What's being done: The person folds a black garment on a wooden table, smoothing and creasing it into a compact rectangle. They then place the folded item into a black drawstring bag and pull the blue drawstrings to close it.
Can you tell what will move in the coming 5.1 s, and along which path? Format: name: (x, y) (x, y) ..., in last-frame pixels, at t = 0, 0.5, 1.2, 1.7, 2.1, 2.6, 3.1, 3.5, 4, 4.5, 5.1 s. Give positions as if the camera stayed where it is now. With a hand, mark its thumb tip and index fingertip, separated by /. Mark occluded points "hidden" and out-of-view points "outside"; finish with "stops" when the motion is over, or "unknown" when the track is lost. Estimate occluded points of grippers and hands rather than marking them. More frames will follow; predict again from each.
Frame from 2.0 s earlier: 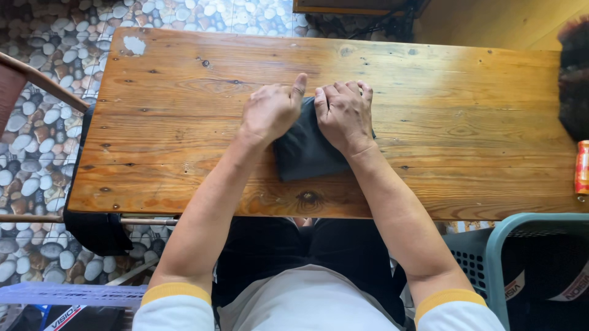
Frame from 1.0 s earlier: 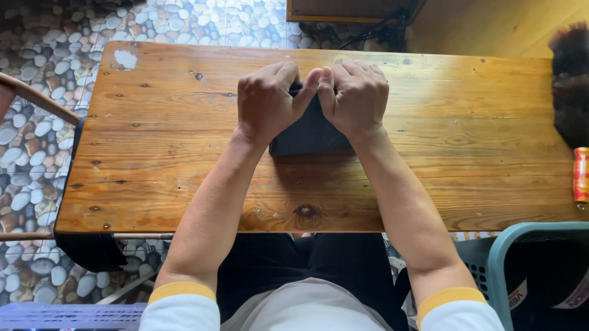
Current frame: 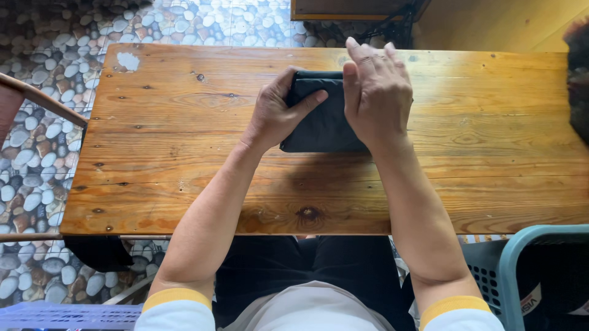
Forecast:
folded black garment: (327, 112) (362, 81) (357, 87) (363, 79) (363, 80) (356, 81) (355, 77) (350, 79) (366, 69) (340, 112) (320, 83)
left hand: (324, 94)/(303, 97) (338, 119)/(327, 65) (342, 105)/(334, 94) (354, 122)/(348, 101) (353, 118)/(347, 97) (345, 106)/(337, 96) (347, 113)/(334, 121) (348, 114)/(344, 117) (350, 129)/(346, 120) (329, 111)/(322, 79) (282, 59)/(277, 60)
right hand: (349, 67)/(349, 39) (426, 44)/(395, 62) (417, 49)/(388, 65) (431, 44)/(399, 68) (431, 44)/(396, 67) (424, 43)/(385, 62) (423, 41)/(378, 54) (412, 38)/(381, 62) (437, 36)/(398, 36) (330, 93)/(354, 81) (426, 42)/(422, 25)

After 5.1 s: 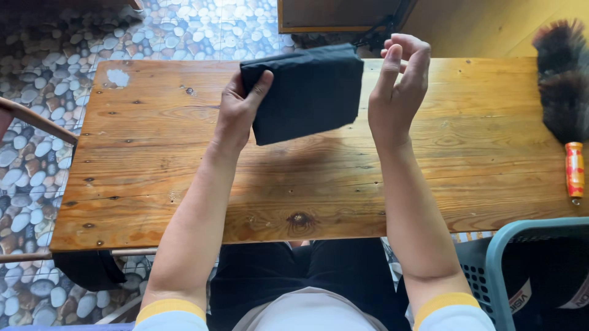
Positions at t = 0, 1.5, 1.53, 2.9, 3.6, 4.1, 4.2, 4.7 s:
folded black garment: (305, 94) (269, 76) (270, 76) (294, 101) (305, 119) (311, 125) (315, 129) (317, 135)
left hand: (267, 73)/(262, 74) (215, 60)/(223, 54) (215, 60)/(223, 55) (260, 75)/(260, 76) (297, 84)/(287, 95) (303, 83)/(292, 98) (302, 89)/(294, 99) (328, 120)/(304, 88)
right hand: (397, 53)/(394, 38) (311, 89)/(322, 72) (311, 90)/(322, 74) (345, 76)/(348, 69) (309, 89)/(317, 80) (309, 86)/(321, 89) (312, 89)/(323, 95) (306, 96)/(320, 105)

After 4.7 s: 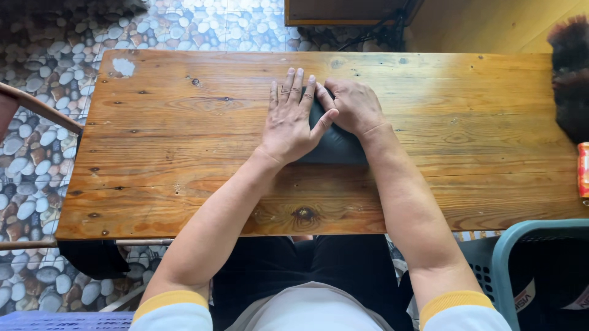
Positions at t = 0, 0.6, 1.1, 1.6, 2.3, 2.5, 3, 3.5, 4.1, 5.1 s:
folded black garment: (325, 129) (325, 124) (320, 109) (316, 98) (325, 117) (326, 117) (327, 125) (325, 119) (311, 93) (303, 89)
left hand: (337, 114)/(313, 80) (309, 89)/(276, 63) (303, 81)/(295, 81) (281, 69)/(282, 71) (312, 87)/(306, 90) (314, 87)/(303, 95) (310, 81)/(296, 87) (315, 91)/(272, 55) (279, 70)/(276, 69) (269, 63)/(266, 68)
right hand: (314, 89)/(328, 98) (322, 81)/(336, 90) (353, 60)/(356, 36) (360, 52)/(360, 73) (318, 83)/(321, 71) (319, 80)/(326, 76) (313, 82)/(324, 89) (311, 81)/(324, 84) (361, 54)/(363, 43) (353, 57)/(355, 57)

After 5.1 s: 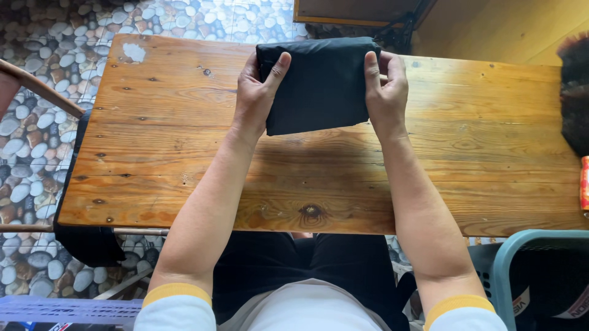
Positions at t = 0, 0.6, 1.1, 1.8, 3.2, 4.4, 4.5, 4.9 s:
folded black garment: (318, 85) (317, 89) (330, 105) (337, 113) (351, 104) (339, 129) (341, 130) (343, 122)
left hand: (286, 57)/(282, 62) (286, 57)/(281, 63) (319, 78)/(312, 79) (314, 74)/(318, 82) (337, 104)/(332, 97) (338, 111)/(319, 77) (334, 103)/(314, 65) (325, 89)/(326, 88)
right hand: (370, 57)/(371, 57) (363, 59)/(364, 64) (333, 81)/(338, 49) (338, 75)/(341, 72) (370, 59)/(366, 69) (320, 86)/(335, 101) (322, 82)/(337, 101) (331, 80)/(342, 88)

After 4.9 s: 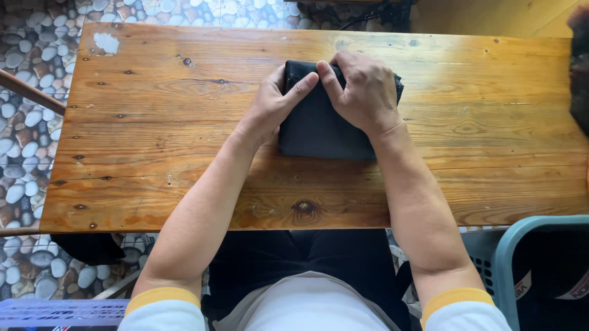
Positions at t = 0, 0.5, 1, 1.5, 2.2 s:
folded black garment: (335, 111) (306, 64) (300, 62) (315, 99) (329, 120)
left hand: (314, 76)/(315, 74) (257, 38)/(261, 41) (252, 37)/(255, 37) (293, 59)/(294, 60) (328, 86)/(292, 41)
right hand: (321, 65)/(334, 73) (363, 39)/(368, 25) (335, 59)/(335, 42) (308, 70)/(319, 27) (303, 74)/(309, 76)

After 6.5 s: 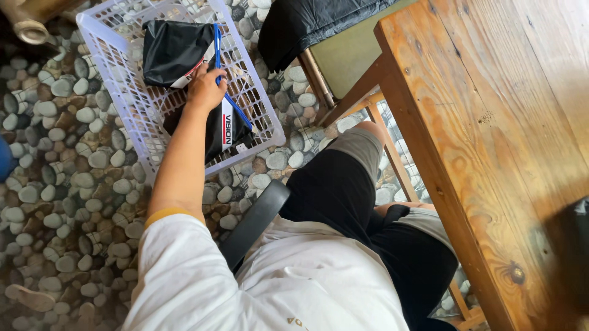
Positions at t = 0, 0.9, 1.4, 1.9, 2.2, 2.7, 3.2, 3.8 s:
folded black garment: hidden hidden outside outside outside (577, 262) outside outside
black VISION pouch with blue zipper: (179, 53) outside outside (555, 178) (568, 181) (574, 179) (577, 204) outside
left hand: (225, 81)/(223, 73) outside outside outside outside outside outside outside

